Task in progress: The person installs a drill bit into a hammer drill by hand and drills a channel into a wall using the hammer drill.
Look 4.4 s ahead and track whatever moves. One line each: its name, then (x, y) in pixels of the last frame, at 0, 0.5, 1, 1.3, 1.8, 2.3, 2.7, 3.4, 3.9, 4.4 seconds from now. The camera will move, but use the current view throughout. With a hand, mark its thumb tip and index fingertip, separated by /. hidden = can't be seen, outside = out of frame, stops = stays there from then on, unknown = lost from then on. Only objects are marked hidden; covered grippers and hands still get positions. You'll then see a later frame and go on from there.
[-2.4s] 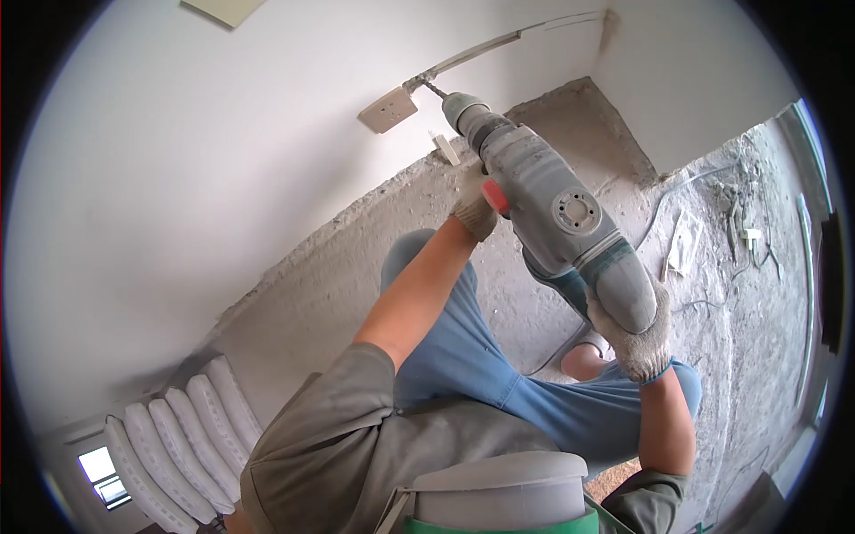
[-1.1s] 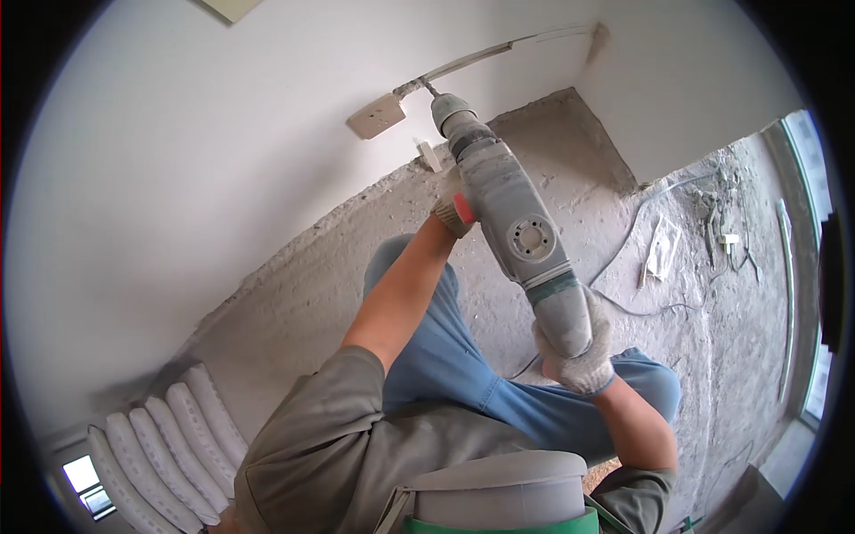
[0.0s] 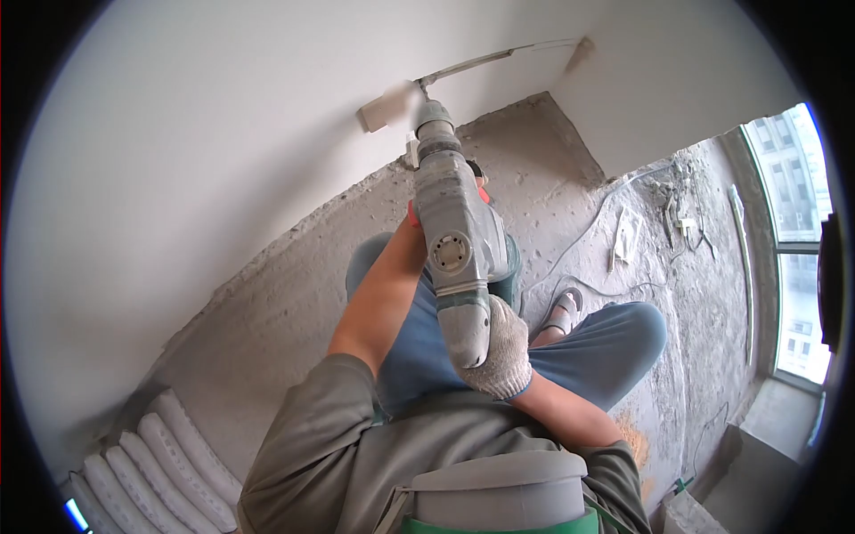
gray and teal hammer drill: (457, 230) (465, 229) (468, 234) (453, 229) (442, 222) (441, 223) (466, 236) (467, 216) (466, 228) (481, 235)
left hand: (478, 186)/(487, 182) (460, 175)/(470, 173) (474, 183)/(475, 185) (471, 180)/(474, 181) (466, 180)/(472, 180) (467, 180)/(476, 180) (493, 186)/(485, 176) (483, 155)/(491, 169) (468, 181)/(476, 184) (501, 194)/(490, 192)
right hand: (452, 343)/(469, 304) (460, 331)/(475, 301) (462, 341)/(480, 302) (439, 335)/(455, 301) (424, 326)/(435, 294) (421, 329)/(434, 296) (452, 341)/(472, 300) (458, 317)/(469, 283) (467, 330)/(476, 296) (496, 336)/(506, 297)

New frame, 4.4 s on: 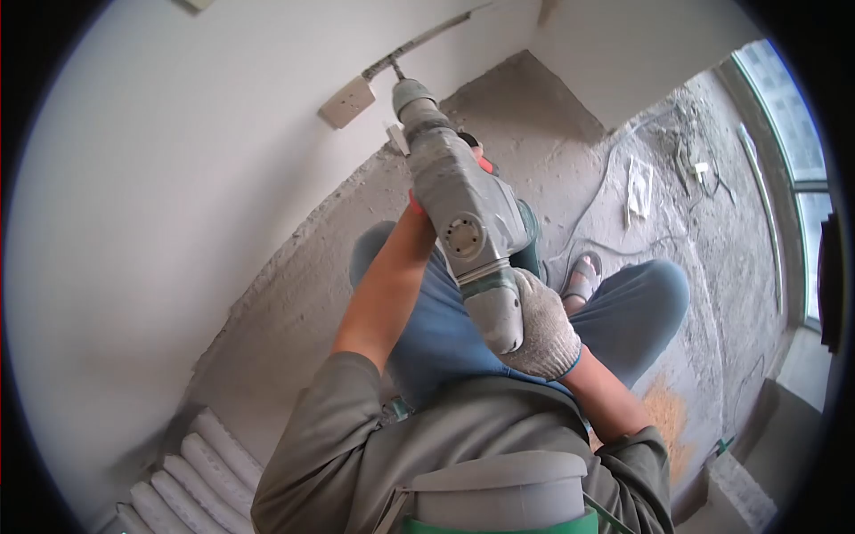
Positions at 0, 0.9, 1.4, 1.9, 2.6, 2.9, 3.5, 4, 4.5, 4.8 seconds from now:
gray and teal hammer drill: (468, 214) (456, 217) (523, 184) (490, 193) (493, 199) (494, 195) (483, 190) (485, 200) (493, 197) (488, 191)
left hand: (487, 165)/(475, 165) (470, 159)/(453, 155) (457, 139)/(456, 138) (411, 142)/(419, 139) (436, 148)/(431, 140) (441, 146)/(437, 138) (423, 135)/(425, 132) (423, 143)/(424, 140) (429, 143)/(435, 140) (410, 138)/(421, 134)
right hand: (494, 323)/(497, 280) (483, 327)/(487, 271) (567, 257)/(565, 239) (537, 264)/(533, 247) (532, 278)/(527, 258) (535, 268)/(530, 249) (523, 265)/(520, 248) (532, 274)/(528, 255) (544, 274)/(539, 255) (536, 271)/(529, 251)

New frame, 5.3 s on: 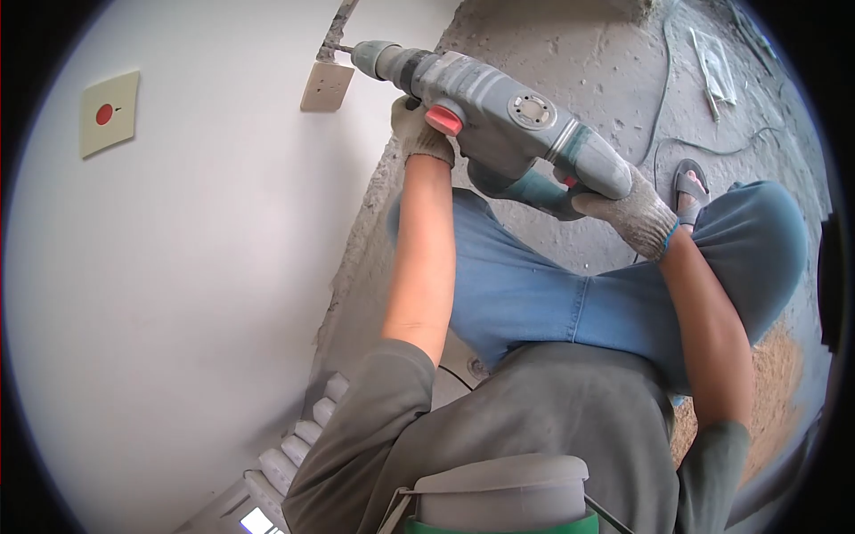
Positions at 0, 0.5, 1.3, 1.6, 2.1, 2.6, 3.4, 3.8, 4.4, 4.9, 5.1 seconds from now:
gray and teal hammer drill: (501, 119) (503, 119) (499, 118) (493, 110) (494, 123) (497, 133) (502, 120) (495, 121) (489, 101) (492, 90) (497, 88)
left hand: (407, 89)/(423, 80) (412, 92)/(427, 82) (410, 90)/(426, 77) (403, 89)/(420, 77) (405, 94)/(418, 83) (415, 97)/(422, 89) (416, 91)/(428, 80) (421, 86)/(435, 77) (421, 77)/(438, 67) (419, 73)/(433, 63) (438, 70)/(447, 58)
right hand: (581, 203)/(568, 176) (582, 205)/(571, 175) (583, 202)/(570, 175) (571, 191)/(559, 167) (576, 207)/(563, 182) (564, 220)/(565, 187) (581, 207)/(578, 177) (573, 209)/(568, 162) (560, 200)/(557, 151) (557, 167)/(559, 153) (571, 172)/(571, 144)

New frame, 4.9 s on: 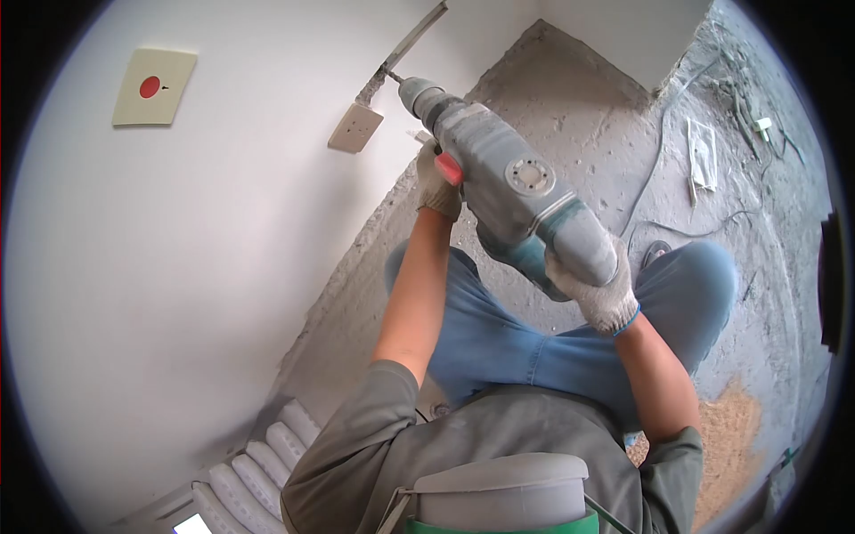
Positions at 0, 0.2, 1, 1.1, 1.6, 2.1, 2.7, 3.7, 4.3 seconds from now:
gray and teal hammer drill: (508, 174) (512, 172) (466, 215) (453, 212) (434, 238) (428, 243) (394, 240) (407, 247) (408, 248)
left hand: (443, 138)/(457, 131) (460, 139)/(470, 128) (476, 145)/(480, 143) (462, 141)/(470, 146) (466, 160)/(471, 169) (463, 164)/(470, 177) (434, 176)/(445, 187) (438, 172)/(446, 184) (445, 178)/(453, 186)
right hand: (551, 254)/(555, 242) (562, 260)/(566, 237) (497, 334)/(504, 273) (476, 337)/(484, 276) (443, 363)/(445, 317) (436, 363)/(442, 310) (387, 357)/(392, 321) (409, 360)/(415, 313) (413, 367)/(417, 324)

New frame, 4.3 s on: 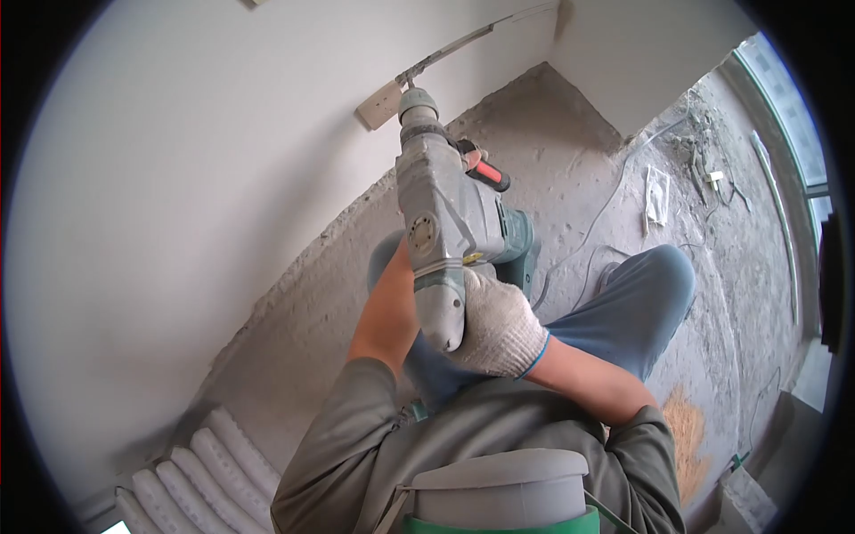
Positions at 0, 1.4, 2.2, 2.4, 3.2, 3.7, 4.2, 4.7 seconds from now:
gray and teal hammer drill: (444, 214) (489, 201) (565, 162) (556, 174) (554, 171) (563, 162) (554, 160) (560, 164)
left hand: (481, 162)/(480, 172) (495, 155)/(497, 158) (515, 134)/(510, 133) (498, 143)/(487, 140) (484, 127)/(498, 133) (501, 127)/(505, 133) (499, 122)/(504, 122) (499, 123)/(509, 125)
right hand: (442, 330)/(451, 285) (518, 306)/(519, 259) (611, 234)/(601, 211) (595, 241)/(582, 219) (581, 241)/(580, 239) (596, 234)/(594, 229) (576, 227)/(579, 224) (589, 239)/(588, 232)

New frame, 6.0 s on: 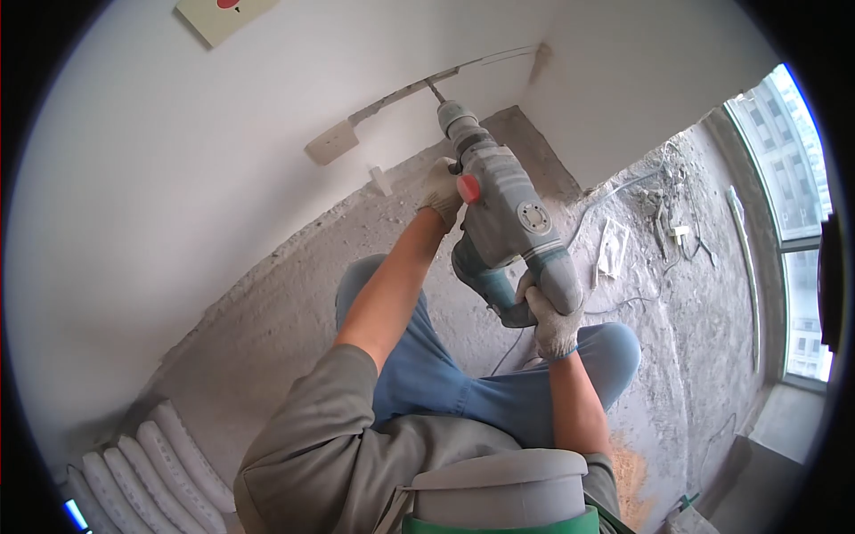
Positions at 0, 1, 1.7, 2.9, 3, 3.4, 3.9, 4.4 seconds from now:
gray and teal hammer drill: (512, 208) (510, 215) (504, 217) (506, 204) (500, 203) (513, 212) (498, 198) (515, 204)
left hand: (452, 164)/(465, 171) (449, 163)/(461, 169) (451, 158)/(465, 161) (466, 153)/(470, 154) (466, 155)/(468, 159) (472, 155)/(486, 162) (461, 139)/(473, 140) (475, 148)/(490, 156)
right hand: (528, 290)/(528, 286) (527, 301)/(526, 292) (512, 298)/(517, 286) (510, 278)/(514, 271) (508, 271)/(511, 267) (516, 289)/(523, 277) (502, 270)/(510, 259) (522, 282)/(521, 278)

